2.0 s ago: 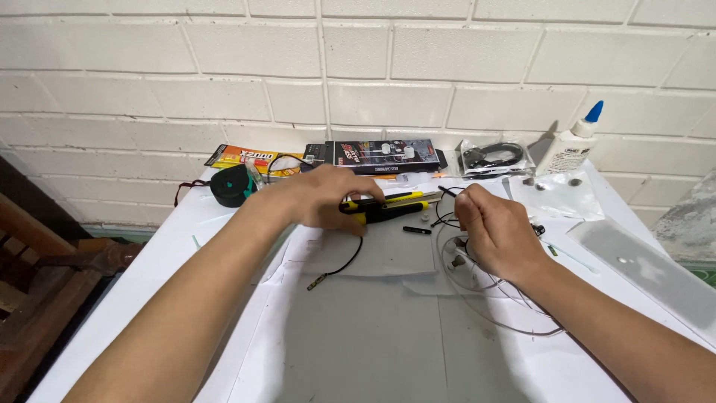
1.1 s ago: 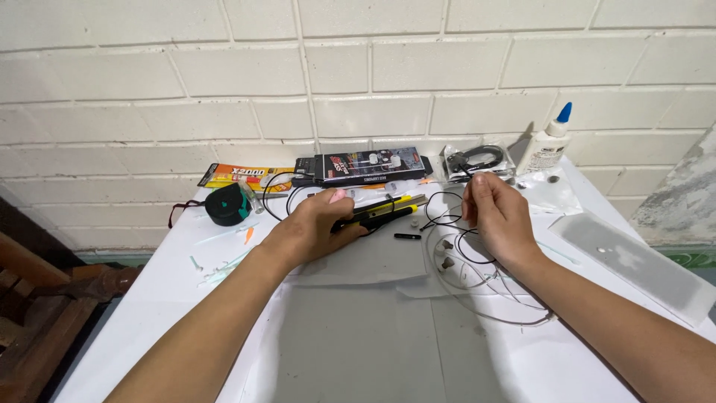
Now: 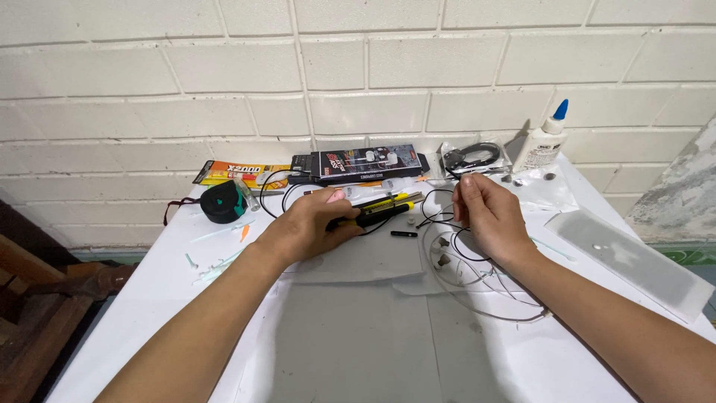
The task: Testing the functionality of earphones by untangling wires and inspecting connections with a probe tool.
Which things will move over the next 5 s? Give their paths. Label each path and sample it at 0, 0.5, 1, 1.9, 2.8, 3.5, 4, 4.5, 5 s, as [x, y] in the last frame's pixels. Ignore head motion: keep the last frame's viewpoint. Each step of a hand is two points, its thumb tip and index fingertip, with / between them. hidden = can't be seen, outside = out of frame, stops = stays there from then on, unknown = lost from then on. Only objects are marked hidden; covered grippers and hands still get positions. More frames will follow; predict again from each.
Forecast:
pink craft knife: [336, 197] [310, 187] [368, 212] hidden [390, 207] [395, 210] [397, 209] [395, 212] [400, 204]
black wired earphones with inline remote: [450, 214] [437, 217] [427, 224] [406, 227] [396, 240] [398, 235] [396, 236] [396, 236] [402, 229]
left hand: [353, 228]/[352, 219] [338, 191]/[340, 174] [381, 218]/[382, 176] [395, 226]/[409, 206] [388, 217]/[390, 196] [379, 211]/[390, 180] [388, 205]/[399, 177] [377, 202]/[395, 189] [394, 210]/[389, 181]
right hand: [468, 177]/[451, 204] [440, 203]/[437, 218] [420, 228]/[427, 242] [414, 229]/[405, 232] [403, 242]/[398, 244] [403, 241]/[399, 239] [405, 238]/[397, 238] [403, 241]/[396, 240] [413, 230]/[409, 230]

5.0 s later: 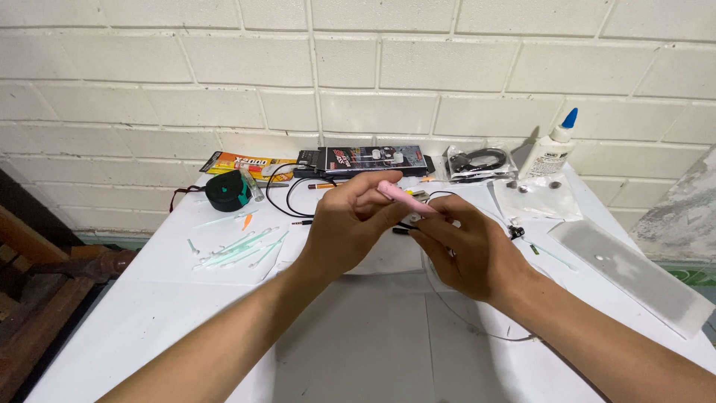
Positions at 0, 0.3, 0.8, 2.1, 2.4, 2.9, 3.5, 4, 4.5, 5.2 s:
pink craft knife: [408, 201] [409, 201] [404, 205] [406, 205] [408, 204] [415, 197] [417, 200] [420, 204] [407, 202] [381, 174]
left hand: [402, 207]/[398, 179] [402, 206]/[402, 176] [396, 215]/[398, 183] [399, 213]/[409, 180] [389, 200]/[407, 174] [374, 200]/[396, 185] [386, 203]/[396, 178] [367, 192]/[378, 187] [355, 183]/[357, 186] [357, 189]/[353, 183]
right hand: [420, 228]/[416, 228] [419, 229]/[416, 230] [417, 233]/[410, 232] [416, 234]/[413, 237] [418, 233]/[412, 236] [425, 226]/[424, 231] [432, 225]/[430, 228] [441, 225]/[438, 230] [436, 229]/[430, 234] [435, 223]/[433, 222]

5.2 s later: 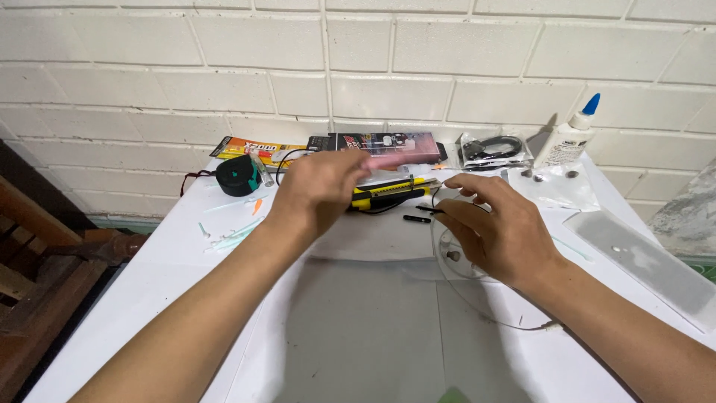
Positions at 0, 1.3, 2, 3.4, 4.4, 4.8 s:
pink craft knife: [392, 160] [376, 200] [373, 197] [379, 204] [366, 241] [371, 243]
black wired earphones with inline remote: [431, 210] [410, 242] [406, 239] [408, 231] stops
left hand: [367, 174]/[363, 168] [402, 231]/[405, 221] [394, 229]/[398, 218] [397, 231]/[399, 223] [389, 245]/[406, 244] [389, 246]/[402, 247]
right hand: [446, 210]/[444, 210] [426, 247]/[419, 242] [420, 264]/[413, 247] [427, 264]/[411, 231] stops

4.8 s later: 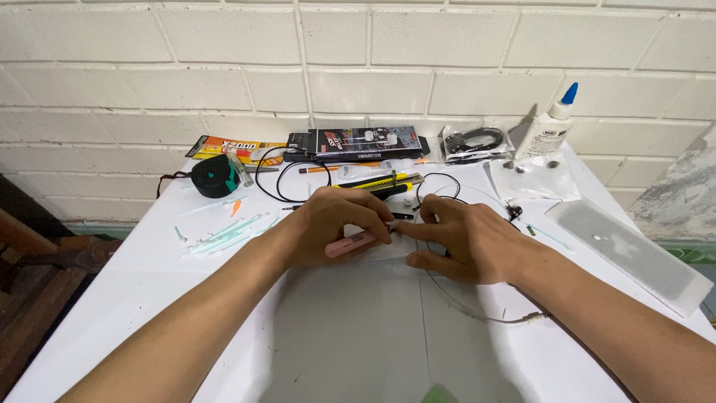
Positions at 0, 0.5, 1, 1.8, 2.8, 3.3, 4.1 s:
pink craft knife: [352, 243] [353, 244] [350, 237] [344, 222] [342, 212] [341, 209] [348, 241]
left hand: [371, 245]/[385, 246] [367, 249]/[384, 248] [368, 245]/[382, 241] [368, 234]/[379, 228] [368, 230]/[380, 220] [369, 224]/[382, 216] [368, 248]/[391, 243]
right hand: [411, 258]/[394, 229] [414, 253]/[398, 227] [416, 239]/[398, 223] [415, 232]/[400, 219] stops

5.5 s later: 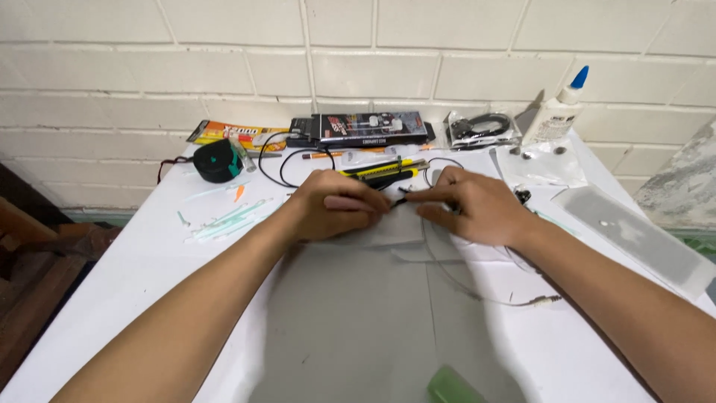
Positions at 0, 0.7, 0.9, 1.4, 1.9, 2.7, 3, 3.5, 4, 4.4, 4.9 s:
pink craft knife: [350, 205] [329, 166] [308, 99] [394, 72] [404, 98] [410, 118] [408, 138] [406, 145] [392, 142] [384, 141] [381, 141]
black wired earphones with inline remote: [401, 201] [469, 197] [469, 199] [442, 180] [432, 159] [430, 186] [428, 187] [428, 189] [424, 189] [426, 192] [427, 195]
left hand: [371, 219]/[388, 207] [363, 165]/[367, 151] [349, 98]/[350, 89] [415, 94]/[416, 71] [428, 123]/[413, 106] [431, 145]/[422, 120] [426, 159]/[421, 137] [424, 161]/[415, 146] [414, 155]/[403, 141] [410, 151]/[397, 139] [406, 150]/[393, 137]
right hand: [421, 211]/[410, 197] [455, 157]/[462, 155] [470, 166]/[475, 162] [439, 177]/[422, 170] [427, 166]/[442, 167] [429, 188]/[428, 181] [431, 193]/[426, 176] [431, 202]/[423, 173] [430, 206]/[425, 179] [429, 210]/[423, 173] [429, 213]/[429, 160]

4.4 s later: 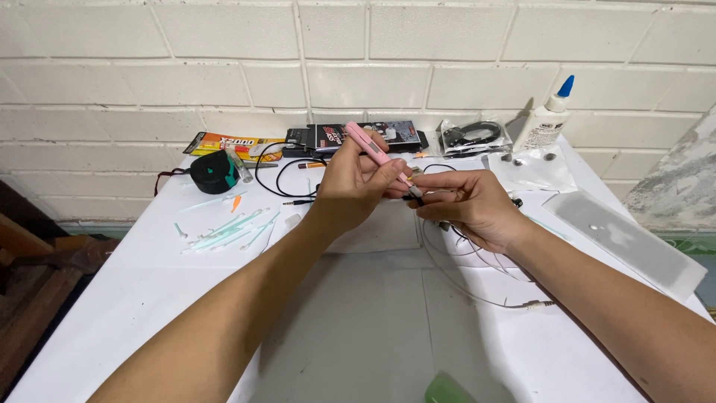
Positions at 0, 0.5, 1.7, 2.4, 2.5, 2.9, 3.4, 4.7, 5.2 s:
pink craft knife: [375, 151] [372, 151] [384, 158] [393, 174] [394, 174] [394, 174] [391, 172] [396, 175] [398, 176]
left hand: [400, 160]/[388, 149] [397, 160]/[384, 147] [417, 174]/[388, 160] [422, 185]/[402, 177] [422, 187]/[401, 178] [420, 188]/[404, 181] [419, 183]/[402, 179] [419, 190]/[409, 182] [420, 193]/[407, 184]

